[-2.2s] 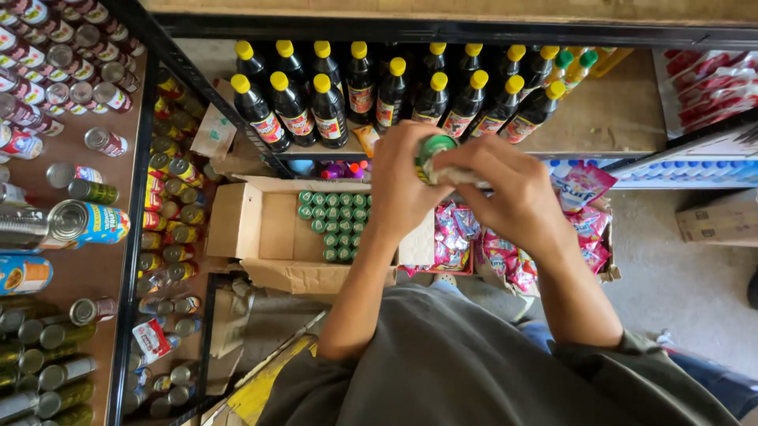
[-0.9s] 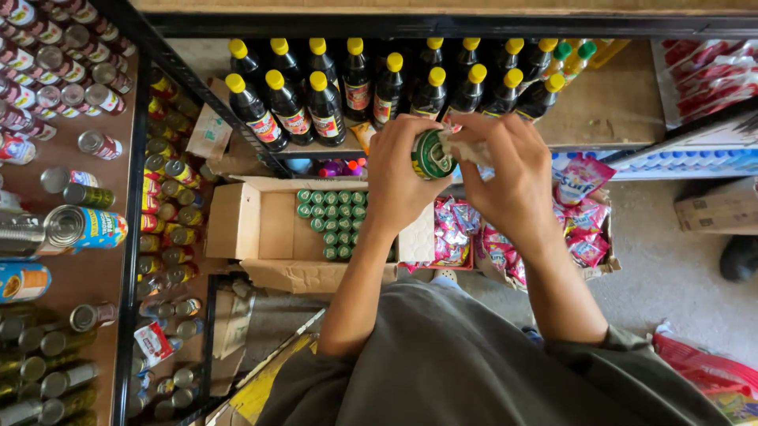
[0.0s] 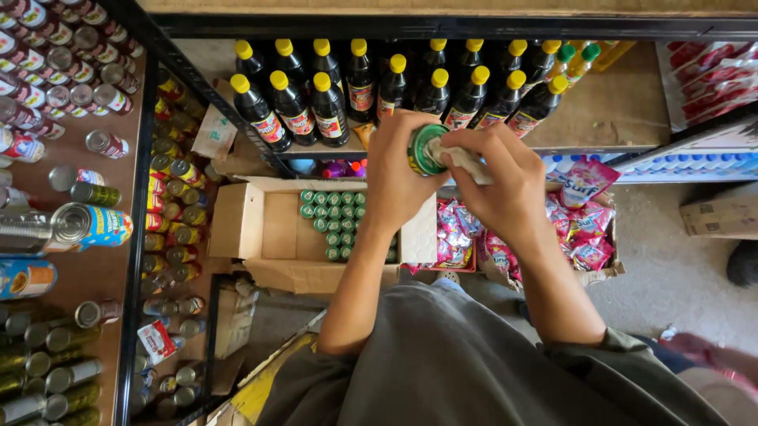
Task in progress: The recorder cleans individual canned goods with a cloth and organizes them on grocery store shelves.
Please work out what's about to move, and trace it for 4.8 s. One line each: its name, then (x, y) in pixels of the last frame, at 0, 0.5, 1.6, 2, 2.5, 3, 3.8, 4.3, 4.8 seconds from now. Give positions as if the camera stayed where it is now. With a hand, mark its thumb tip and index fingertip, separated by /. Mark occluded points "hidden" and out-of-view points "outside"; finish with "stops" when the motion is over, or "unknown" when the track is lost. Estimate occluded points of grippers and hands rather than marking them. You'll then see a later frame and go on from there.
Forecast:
green sardine can: (429, 149) (435, 147) (430, 148) (432, 151) (418, 149) (426, 148) (423, 145) (418, 148) (401, 152)
small white cloth: (462, 160) (459, 162) (463, 165) (452, 175) (450, 161) (451, 152) (498, 133) (434, 130) (418, 151)
left hand: (450, 166)/(438, 123) (456, 164)/(444, 123) (452, 166)/(437, 125) (456, 166)/(440, 129) (439, 158)/(425, 123) (450, 158)/(435, 123) (433, 133)/(414, 113) (394, 122)/(422, 127) (371, 125)/(399, 128)
right hand: (450, 154)/(443, 140) (450, 156)/(444, 152) (452, 161)/(454, 162) (435, 171)/(439, 174) (450, 153)/(443, 161) (437, 142)/(433, 146) (492, 119)/(497, 111) (436, 148)/(432, 145) (424, 163)/(415, 160)

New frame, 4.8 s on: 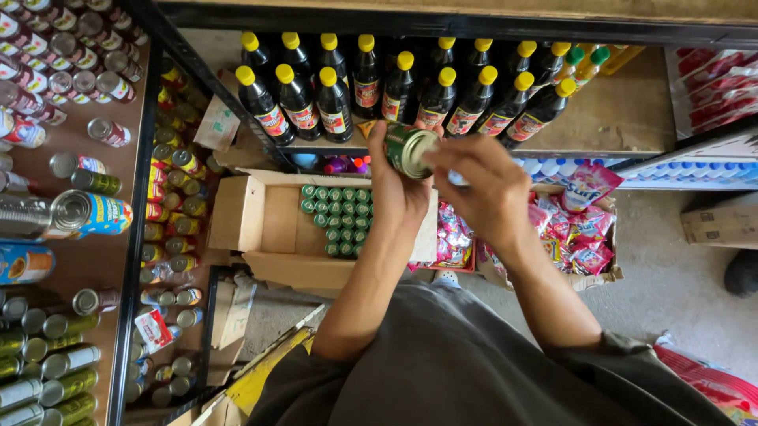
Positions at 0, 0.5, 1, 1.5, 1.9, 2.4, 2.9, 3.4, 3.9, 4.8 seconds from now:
green sardine can: (410, 150) (411, 143) (414, 140) (419, 147) (433, 147) (493, 151) (563, 140) (596, 160) (598, 169) (622, 160)
small white cloth: (431, 151) (411, 158) (406, 153) (432, 147) (446, 143) (529, 151) (608, 164) (648, 156) (664, 173) (678, 185)
left hand: (382, 122)/(410, 126) (384, 118)/(414, 123) (391, 118)/(427, 123) (394, 120)/(422, 124) (411, 113)/(437, 122) (471, 118)/(487, 119) (529, 120)/(550, 125) (569, 131)/(585, 136) (567, 138)/(584, 143) (590, 128)/(606, 132)
right hand: (436, 164)/(428, 160) (420, 174)/(410, 171) (418, 171)/(411, 172) (448, 153)/(434, 160) (461, 153)/(447, 163) (540, 159)/(532, 169) (624, 172)/(619, 179) (654, 167)/(655, 173) (673, 180)/(670, 189) (689, 187)/(693, 194)

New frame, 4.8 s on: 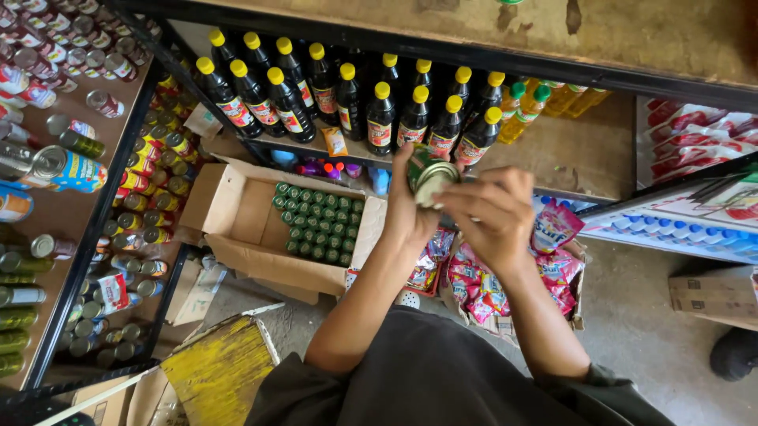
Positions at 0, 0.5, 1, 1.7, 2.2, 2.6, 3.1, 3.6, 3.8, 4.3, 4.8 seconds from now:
green sardine can: (431, 176) (432, 177) (410, 66) outside outside outside hidden hidden hidden hidden hidden
small white cloth: (431, 192) (439, 173) (465, 135) outside outside outside (334, 130) (329, 200) (342, 199) (362, 191) (352, 195)
left hand: (413, 146)/(437, 155) (412, 147)/(437, 154) (446, 61)/(403, 25) outside outside outside (326, 140)/(317, 118) (303, 213)/(295, 201) (304, 228)/(295, 219) (303, 220)/(294, 201) (304, 202)/(290, 193)
right hand: (442, 196)/(440, 200) (445, 186)/(442, 184) (467, 102)/(459, 99) outside outside outside (340, 131)/(312, 109) (325, 204)/(319, 194) (339, 203)/(333, 190) (363, 195)/(356, 178) (348, 198)/(342, 187)

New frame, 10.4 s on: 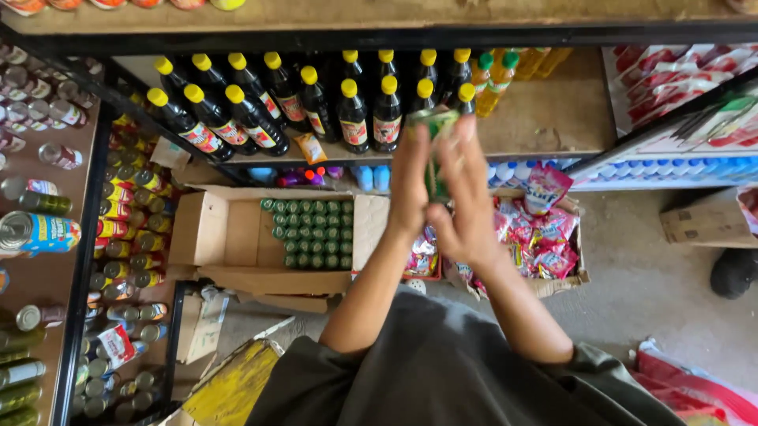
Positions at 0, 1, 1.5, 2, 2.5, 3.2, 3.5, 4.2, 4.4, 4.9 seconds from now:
small white cloth: (447, 140) (454, 168) (458, 163) (462, 130) (460, 118) (441, 175) (447, 164) (467, 133) (439, 181) (442, 189)
green sardine can: (432, 151) (445, 133) (450, 145) (451, 160) (447, 157) (435, 146) (445, 146) (452, 162) (436, 143) (434, 142)
left hand: (424, 135)/(457, 127) (431, 113)/(421, 104) (431, 129)/(453, 117) (445, 133)/(464, 121) (441, 135)/(447, 116) (428, 128)/(435, 114) (439, 126)/(456, 104) (454, 134)/(461, 117) (429, 123)/(433, 111) (423, 124)/(428, 106)
right hand: (432, 215)/(439, 141) (432, 230)/(437, 171) (452, 224)/(447, 160) (445, 205)/(446, 132) (445, 189)/(445, 119) (434, 232)/(431, 172) (435, 227)/(440, 159) (452, 195)/(453, 129) (433, 238)/(433, 173) (437, 239)/(434, 178)

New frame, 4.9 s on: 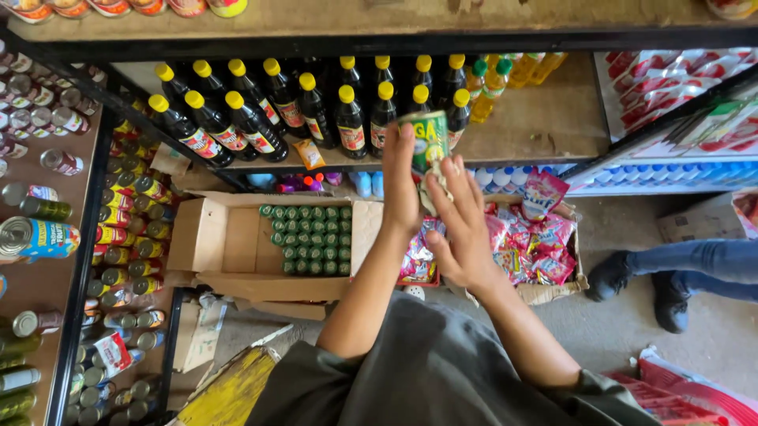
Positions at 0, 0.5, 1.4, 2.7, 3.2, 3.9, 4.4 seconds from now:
small white cloth: (436, 189) (448, 152) (464, 144) (443, 152) (464, 132) (435, 179) (442, 155)
green sardine can: (428, 144) (435, 155) (447, 159) (435, 155) (450, 162) (430, 135) (433, 147)
left hand: (417, 128)/(422, 111) (427, 139)/(430, 120) (444, 141)/(453, 127) (424, 134)/(434, 119) (449, 133)/(465, 114) (416, 121)/(424, 107) (418, 128)/(449, 128)
right hand: (432, 239)/(428, 179) (436, 207)/(432, 146) (451, 192)/(450, 139) (437, 201)/(434, 143) (454, 189)/(450, 125) (427, 232)/(423, 175) (437, 203)/(435, 145)

